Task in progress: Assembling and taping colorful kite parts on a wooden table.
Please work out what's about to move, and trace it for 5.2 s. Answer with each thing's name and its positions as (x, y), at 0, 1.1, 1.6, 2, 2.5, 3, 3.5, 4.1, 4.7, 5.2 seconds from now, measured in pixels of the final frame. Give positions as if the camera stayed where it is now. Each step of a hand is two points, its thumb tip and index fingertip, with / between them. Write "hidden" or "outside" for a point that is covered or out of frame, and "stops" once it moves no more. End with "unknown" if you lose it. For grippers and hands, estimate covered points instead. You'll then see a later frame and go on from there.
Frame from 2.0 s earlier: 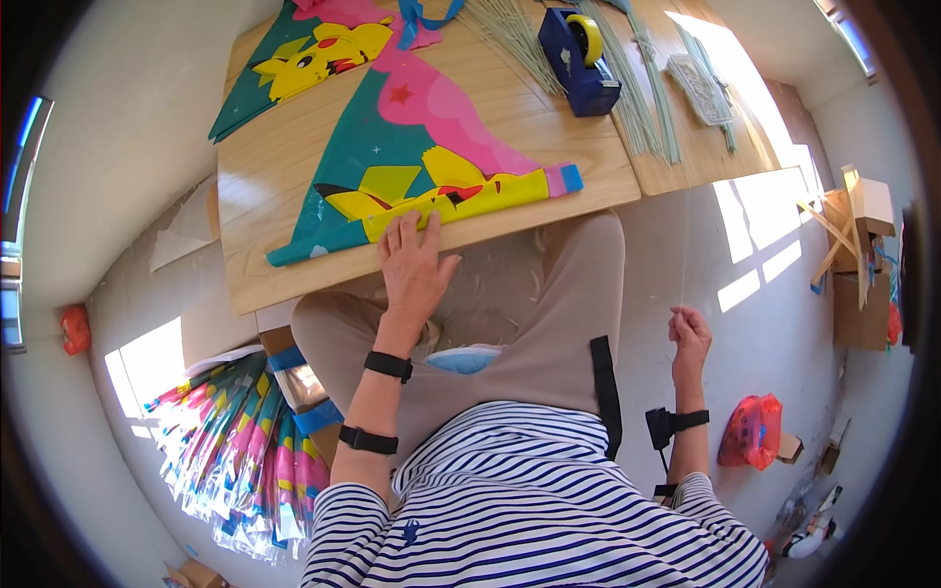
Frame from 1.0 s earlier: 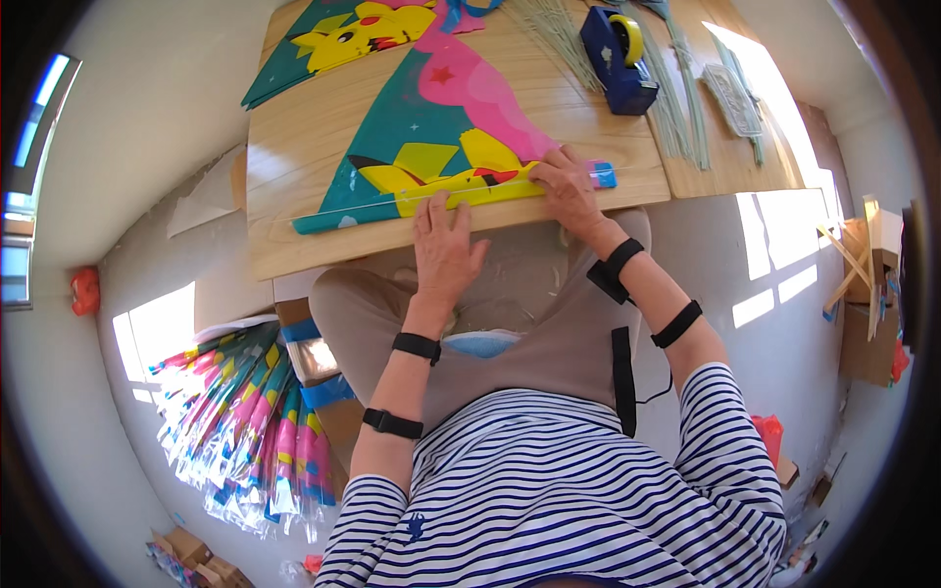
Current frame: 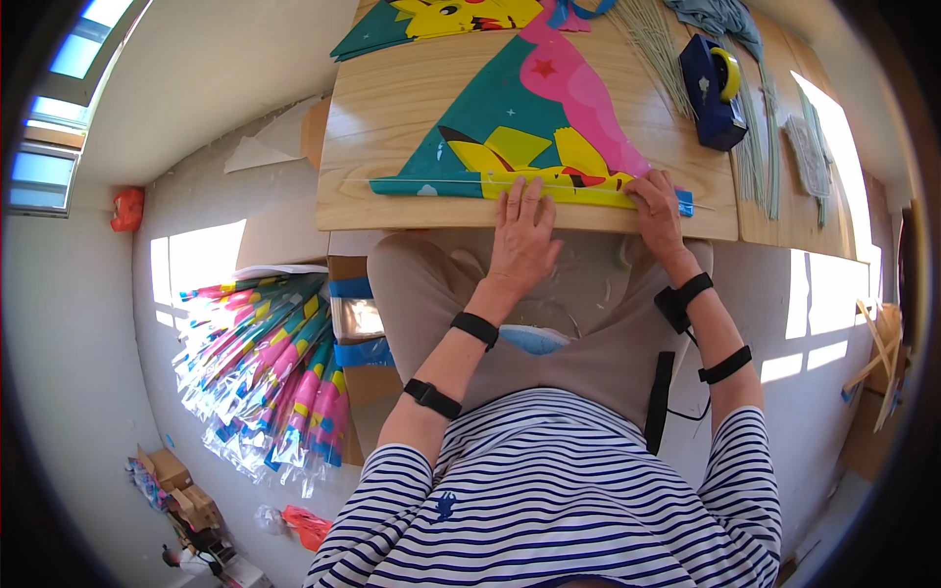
piece of clear tape: hidden hidden hidden hidden hidden hidden (729, 115) (725, 122) (727, 169) (723, 136)
left hand: (557, 244)/(551, 199) (549, 245)/(543, 199) (544, 244)/(541, 197) (553, 244)/(549, 199) (547, 242)/(544, 192) (536, 239)/(532, 190) stops
right hand: (633, 194)/(631, 190) (633, 195)/(626, 188) (634, 196)/(626, 187) (641, 196)/(633, 190) (582, 227)/(600, 187) (607, 205)/(621, 173) (729, 103)/(731, 114) (736, 118)/(737, 121) (744, 157)/(733, 162) (732, 145)/(730, 141)

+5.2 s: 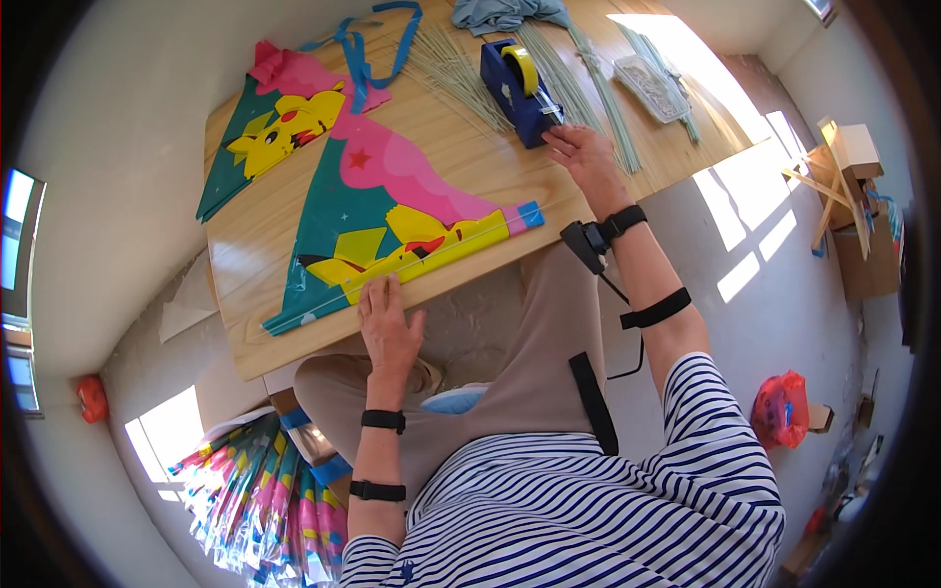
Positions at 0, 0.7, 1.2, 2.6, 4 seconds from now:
piece of clear tape: (551, 125) (470, 214) (413, 258) (418, 260) hidden
right hand: (563, 128)/(562, 125) (463, 203)/(469, 211) (413, 259)/(422, 262) (417, 242)/(427, 251) (440, 256)/(431, 251)

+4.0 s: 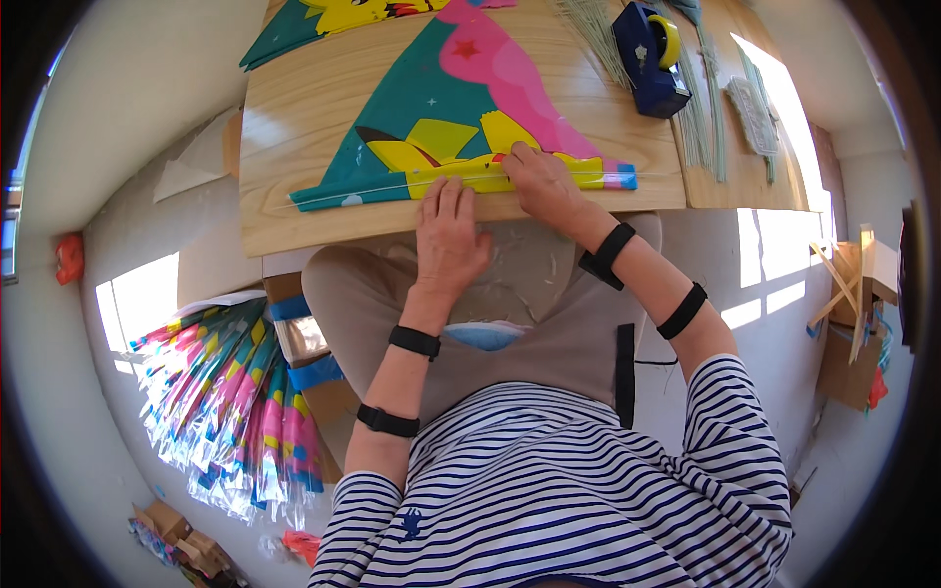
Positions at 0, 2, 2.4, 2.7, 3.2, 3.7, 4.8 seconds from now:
teal and pink Pikachu kite: (453, 132) (454, 132) (452, 135) (456, 135) (483, 142) stops
left hand: (480, 233)/(472, 188) (334, 191)/(327, 186) (340, 184)/(329, 179) (353, 161)/(345, 155) (360, 183)/(363, 180) (360, 187)/(364, 186) (436, 166)/(445, 146)
right hand: (517, 180)/(512, 171) (484, 233)/(485, 186) (492, 233)/(488, 186) (490, 232)/(485, 188) (490, 229)/(484, 188) stops

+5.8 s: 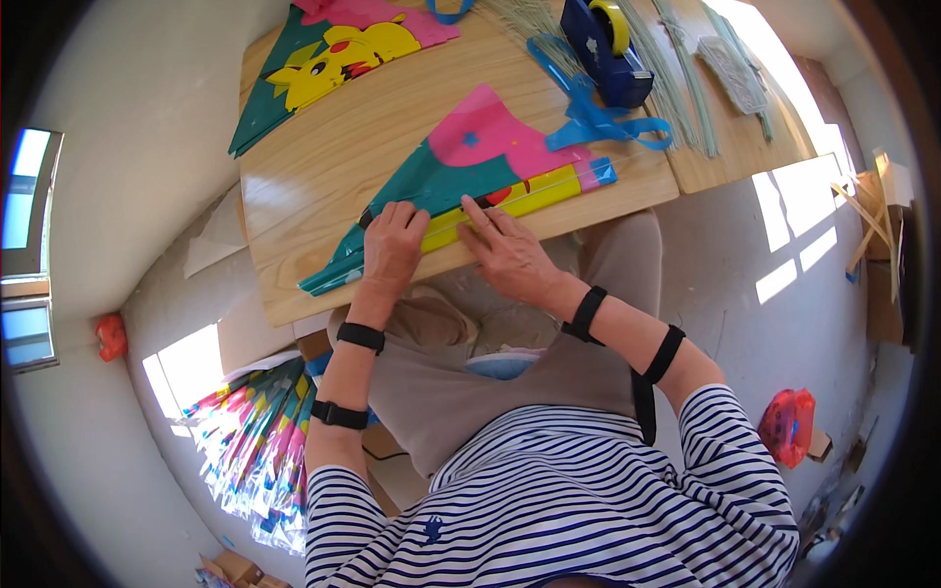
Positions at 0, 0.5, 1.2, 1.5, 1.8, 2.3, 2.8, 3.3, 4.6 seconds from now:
teal and pink Pikachu kite: (456, 179) (457, 181) (438, 191) (438, 192) (436, 193) (435, 191) (454, 183) stops
blue ribbon kite tail: (590, 116) (590, 116) (590, 116) (590, 116) (590, 116) (590, 116) (590, 116) (590, 116) (562, 119)
left hand: (418, 227)/(421, 221) (420, 228)/(422, 219) (404, 249)/(396, 220) (369, 277)/(338, 247) (343, 276)/(322, 259) (436, 252)/(428, 221) (470, 257)/(452, 212) (483, 262)/(454, 203) (491, 271)/(460, 197)
right hand: (482, 264)/(467, 229) (480, 265)/(464, 228) (493, 270)/(466, 226) (495, 269)/(467, 226) (496, 268)/(468, 226) (496, 263)/(466, 226) (489, 262)/(460, 221) (482, 260)/(471, 207) (560, 151)/(559, 131)

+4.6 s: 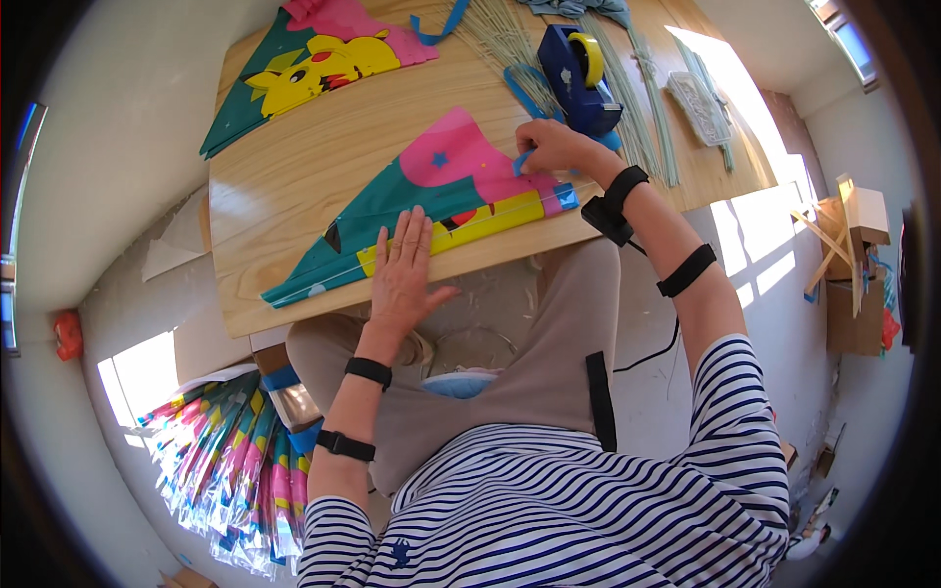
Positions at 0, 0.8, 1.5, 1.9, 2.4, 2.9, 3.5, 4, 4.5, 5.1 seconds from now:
blue ribbon kite tail: (531, 146) (537, 151) (549, 146) (536, 150) (553, 146) (642, 139) (621, 151) (611, 150) (605, 155) (629, 141)
right hand: (526, 177)/(526, 157) (545, 156)/(539, 153) (569, 149)/(560, 142) (545, 155)/(539, 152) (570, 144)/(562, 141) (729, 130)/(720, 127) (704, 135)/(694, 121) (621, 153)/(609, 137) (621, 154)/(619, 147) (659, 138)/(666, 136)

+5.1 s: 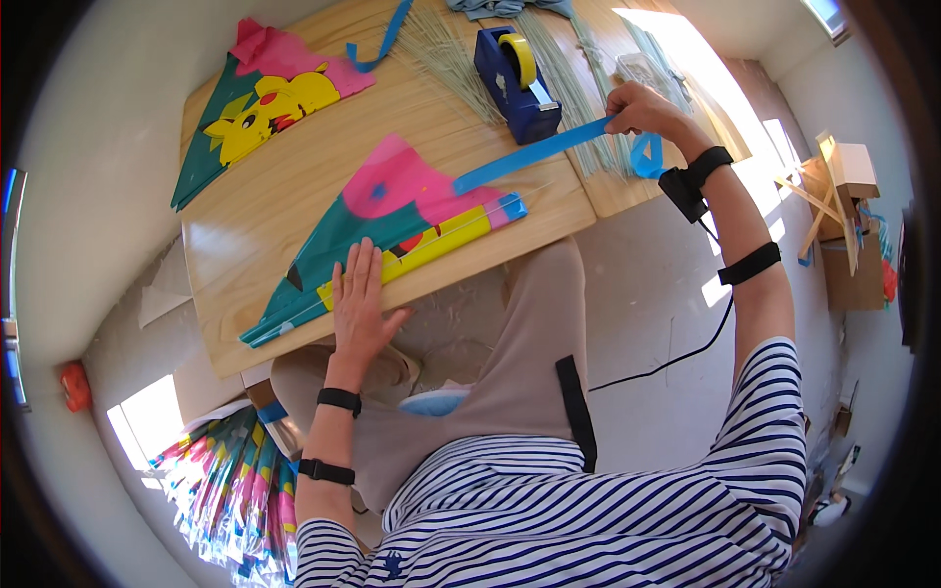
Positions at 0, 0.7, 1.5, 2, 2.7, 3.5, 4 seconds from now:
blue ribbon kite tail: (576, 137) (388, 238) (363, 218) (357, 223) (358, 223) (353, 227) (349, 225)
left hand: (403, 311)/(376, 248) (416, 296)/(393, 241) stops
right hand: (609, 128)/(616, 125) (343, 216)/(351, 221) (467, 183)/(458, 161) (438, 189)/(437, 187) (421, 193)/(422, 192) (417, 198)/(417, 196) (416, 206)/(416, 203)

